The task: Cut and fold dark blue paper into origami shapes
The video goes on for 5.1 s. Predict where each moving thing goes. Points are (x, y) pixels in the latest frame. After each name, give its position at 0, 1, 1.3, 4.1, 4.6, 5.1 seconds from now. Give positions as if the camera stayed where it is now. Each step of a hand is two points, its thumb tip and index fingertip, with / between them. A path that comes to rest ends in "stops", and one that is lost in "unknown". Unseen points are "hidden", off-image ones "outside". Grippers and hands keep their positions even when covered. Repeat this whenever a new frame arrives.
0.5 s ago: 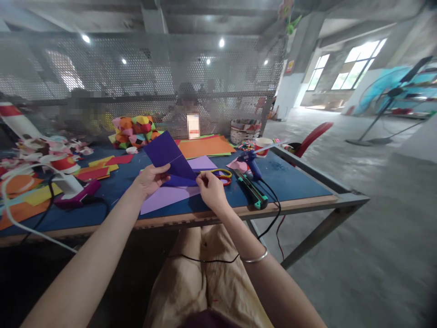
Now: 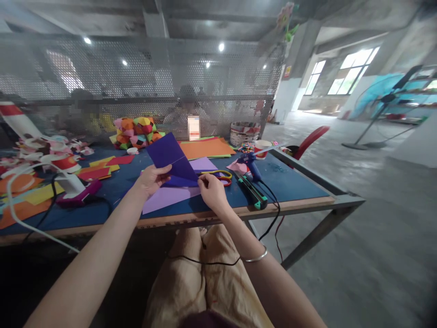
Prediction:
folded dark blue paper: (172, 164) (176, 168) (183, 178) (176, 195) stops
right hand: (192, 180)/(196, 175) (202, 177)/(198, 174) (203, 186)/(198, 165) (185, 192)/(188, 186) (192, 196)/(188, 188) (185, 196)/(185, 187)

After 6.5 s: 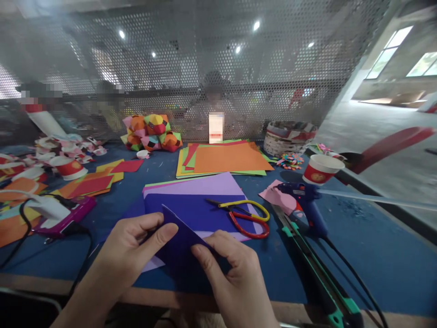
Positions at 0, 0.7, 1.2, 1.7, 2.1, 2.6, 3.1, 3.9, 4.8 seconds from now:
folded dark blue paper: (180, 246) (175, 250) (177, 253) (182, 259) (188, 255) (187, 256) (192, 254) (185, 259) (189, 261)
scissors with red and yellow handles: (239, 213) (239, 213) (239, 213) (239, 213) (239, 213) (239, 213) (235, 211) (220, 235) (232, 231)
left hand: (182, 225)/(172, 242) (178, 226)/(163, 248) (177, 228)/(167, 244) (196, 228)/(176, 246) (193, 224)/(186, 234) (174, 241)/(190, 252) (190, 245)/(195, 250) (190, 248)/(196, 257) (191, 249)/(196, 255)
right hand: (197, 241)/(193, 263) (193, 246)/(189, 264) (195, 249)/(195, 271) (192, 241)/(199, 254) (203, 235)/(203, 240) (203, 235)/(204, 238) (226, 221)/(227, 216) (193, 217)/(205, 221) (203, 215)/(214, 223)

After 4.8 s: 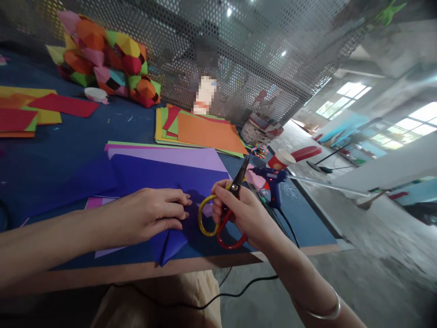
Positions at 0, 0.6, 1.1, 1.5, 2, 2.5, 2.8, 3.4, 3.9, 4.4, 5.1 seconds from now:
folded dark blue paper: (179, 231) (174, 232) (177, 232) (173, 232) (167, 237) (179, 230) (180, 219) (183, 208) stops
scissors with red and yellow handles: (229, 202) (214, 217) (229, 207) (212, 219) (200, 225) (230, 202) (245, 203) (212, 205) (198, 212) (208, 205) (211, 200)
left hand: (182, 220)/(185, 225) (180, 217)/(186, 226) (185, 222)/(186, 223) (182, 219)/(183, 227) (174, 214)/(183, 227) (180, 223)/(189, 223) (173, 243)/(193, 212) (180, 207)/(198, 208) (171, 206)/(192, 210) (177, 206)/(190, 215) (180, 207)/(194, 211)
right hand: (211, 186)/(215, 195) (191, 199)/(196, 209) (209, 190)/(215, 198) (193, 198)/(201, 208) (178, 206)/(186, 219) (213, 203)/(216, 209) (222, 190)/(224, 196) (193, 189)/(203, 205) (171, 201)/(189, 221) (185, 194)/(199, 208) (192, 191)/(201, 206)

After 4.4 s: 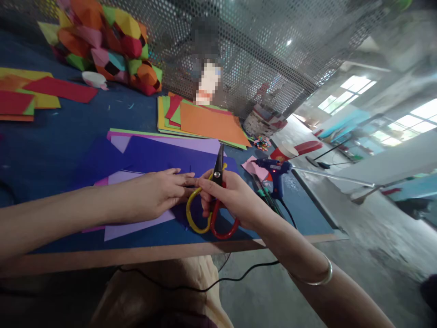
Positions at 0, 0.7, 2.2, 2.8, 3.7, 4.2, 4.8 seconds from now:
folded dark blue paper: (184, 200) (184, 198) (196, 191) (193, 198) (203, 226) (205, 224) (196, 212)
scissors with red and yellow handles: (214, 192) (215, 188) (241, 172) (227, 164) (228, 175) stops
left hand: (181, 195)/(193, 204) (184, 196)/(198, 200) (184, 197)/(204, 195) (188, 210)/(187, 191) (173, 213)/(187, 208) (182, 248)/(188, 243) (170, 233)/(179, 241)
right hand: (191, 182)/(205, 196) (196, 180)/(206, 194) (227, 166)/(235, 173) (224, 169)/(223, 161) (223, 263)/(206, 263) (236, 258)/(208, 249) (211, 220)/(209, 211)

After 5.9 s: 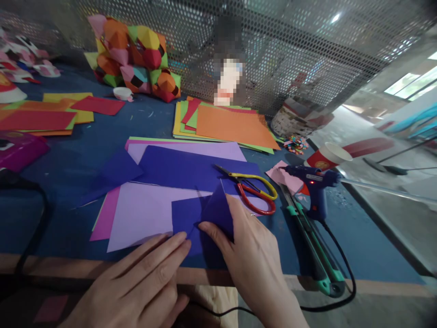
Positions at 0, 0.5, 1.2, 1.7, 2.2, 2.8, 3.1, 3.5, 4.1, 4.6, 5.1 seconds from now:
folded dark blue paper: (199, 221) (199, 219) (198, 221) (204, 216) (210, 218) (207, 226) (207, 227) (203, 221) (196, 218) (196, 233) (193, 232)
scissors with red and yellow handles: (246, 186) (246, 186) (246, 186) (246, 186) (246, 186) (243, 182) (287, 191) (261, 193) (251, 196) stops
left hand: (176, 279)/(183, 282) (197, 287)/(198, 257) (156, 285)/(184, 274) (160, 238)/(205, 240) (188, 235)/(199, 243) (191, 243)/(208, 229) (192, 245)/(205, 230) (195, 235)/(200, 193) (190, 235)/(195, 197) (216, 209)/(197, 217) (219, 206)/(191, 217)
right hand: (205, 213)/(219, 201) (204, 213)/(220, 201) (200, 217)/(220, 200) (203, 217)/(217, 195) (222, 216)/(219, 191) (246, 192)/(242, 175) (265, 189)/(254, 175) (251, 195)/(255, 180) (218, 224)/(220, 217) (223, 228)/(221, 207) (217, 206)/(215, 220)

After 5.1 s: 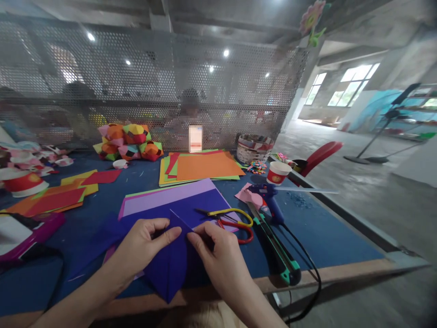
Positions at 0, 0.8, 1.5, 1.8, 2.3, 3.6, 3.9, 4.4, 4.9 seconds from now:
folded dark blue paper: (173, 255) (180, 258) (182, 263) (182, 263) (185, 249) (186, 246) (186, 245) (184, 245) (183, 251)
scissors with red and yellow handles: (227, 220) (227, 220) (227, 220) (227, 220) (227, 220) (211, 210) (213, 200) (212, 211) (206, 220)
left hand: (186, 229)/(172, 245) (181, 234)/(184, 239) (182, 250)/(184, 251) (181, 250)/(183, 252) (183, 240)/(187, 242) stops
right hand: (191, 232)/(191, 244) (197, 235)/(193, 239) (194, 242)/(202, 237) (195, 240)/(196, 236) (200, 229)/(198, 227) (198, 201)/(198, 210) (203, 199)/(203, 207) (197, 201)/(199, 212) (191, 209)/(193, 220)

